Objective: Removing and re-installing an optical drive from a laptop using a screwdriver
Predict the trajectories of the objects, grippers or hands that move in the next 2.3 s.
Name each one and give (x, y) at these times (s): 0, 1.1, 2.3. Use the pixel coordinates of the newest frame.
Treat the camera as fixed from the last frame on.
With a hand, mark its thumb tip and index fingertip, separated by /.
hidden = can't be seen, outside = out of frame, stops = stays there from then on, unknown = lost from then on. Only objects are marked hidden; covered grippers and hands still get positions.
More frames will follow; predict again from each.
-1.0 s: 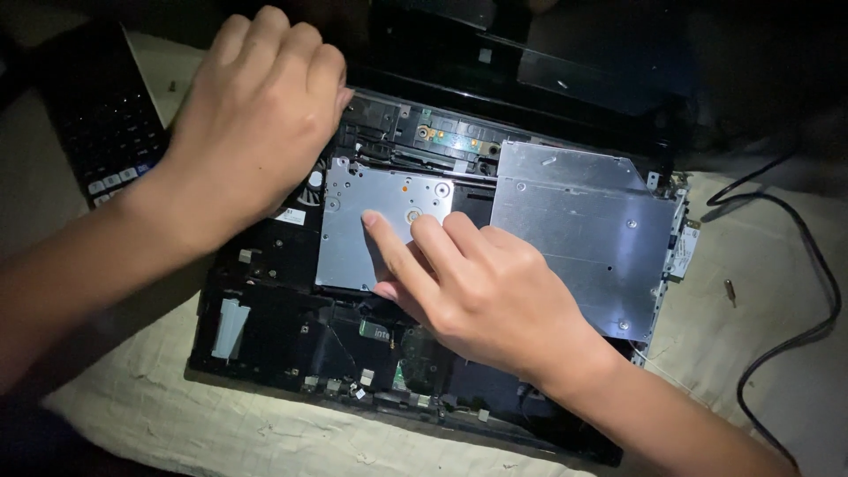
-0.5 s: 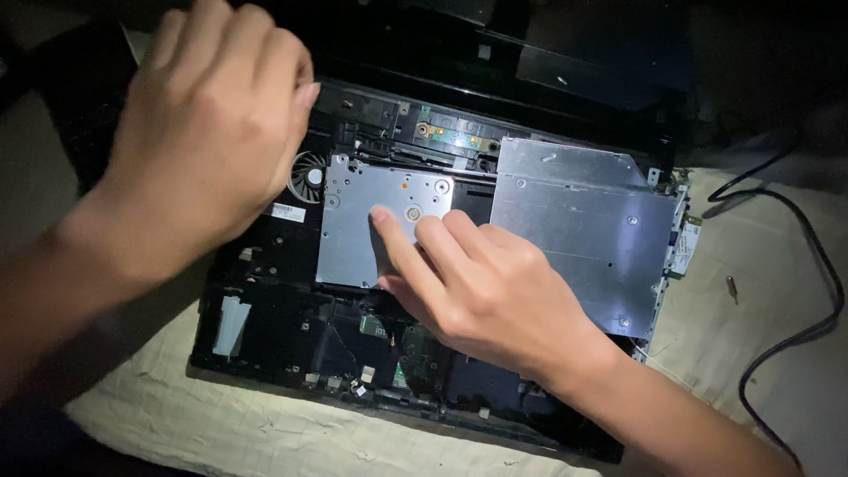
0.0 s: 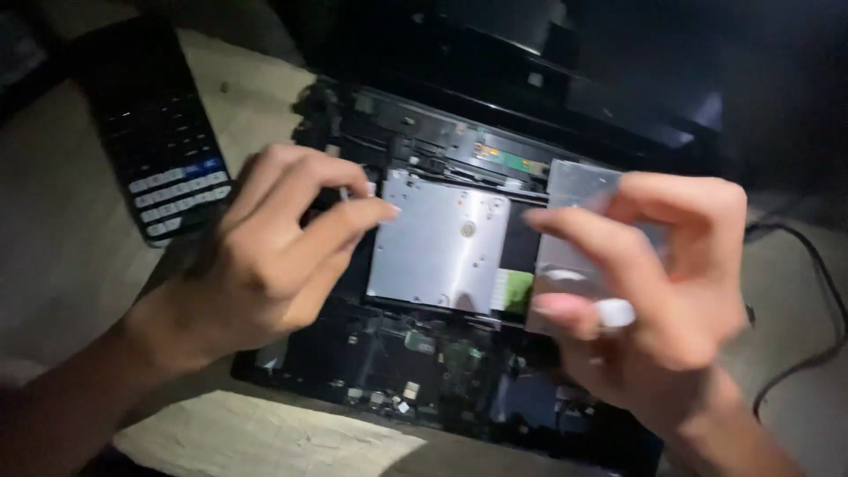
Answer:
small white-handled screwdriver: (610, 314) (416, 198) hidden
left hand: (360, 211)/(373, 192) (386, 268)/(334, 244) (375, 269)/(339, 231)
right hand: (544, 292)/(538, 216) (382, 213)/(403, 206) (368, 225)/(355, 205)

